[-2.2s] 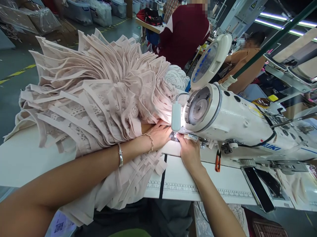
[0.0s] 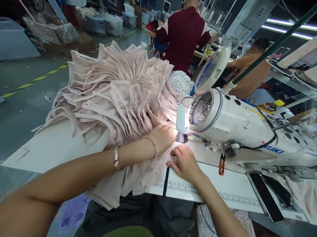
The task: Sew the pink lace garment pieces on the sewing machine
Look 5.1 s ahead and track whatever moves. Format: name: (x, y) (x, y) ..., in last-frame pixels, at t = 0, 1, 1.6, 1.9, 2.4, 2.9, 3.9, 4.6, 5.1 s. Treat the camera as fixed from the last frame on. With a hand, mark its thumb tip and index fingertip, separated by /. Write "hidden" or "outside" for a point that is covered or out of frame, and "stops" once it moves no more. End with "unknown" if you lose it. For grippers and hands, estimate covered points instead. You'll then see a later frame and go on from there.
pink lace garment piece: hidden (160, 132) (163, 131) (170, 143) (163, 136) (164, 138) (170, 137) stops
right hand: (172, 154)/(172, 154) (199, 143)/(197, 142) (190, 153)/(187, 152) (188, 146)/(184, 146) (183, 143)/(183, 143) (184, 146)/(181, 147) (184, 147)/(177, 140) (189, 148)/(179, 138) (189, 147)/(179, 137)

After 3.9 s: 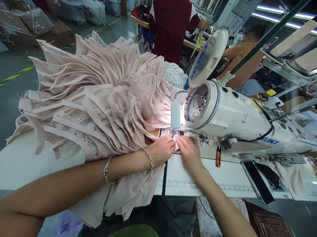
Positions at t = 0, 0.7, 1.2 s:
left hand: (173, 146)/(175, 147) (173, 146)/(178, 142) (173, 143)/(177, 140)

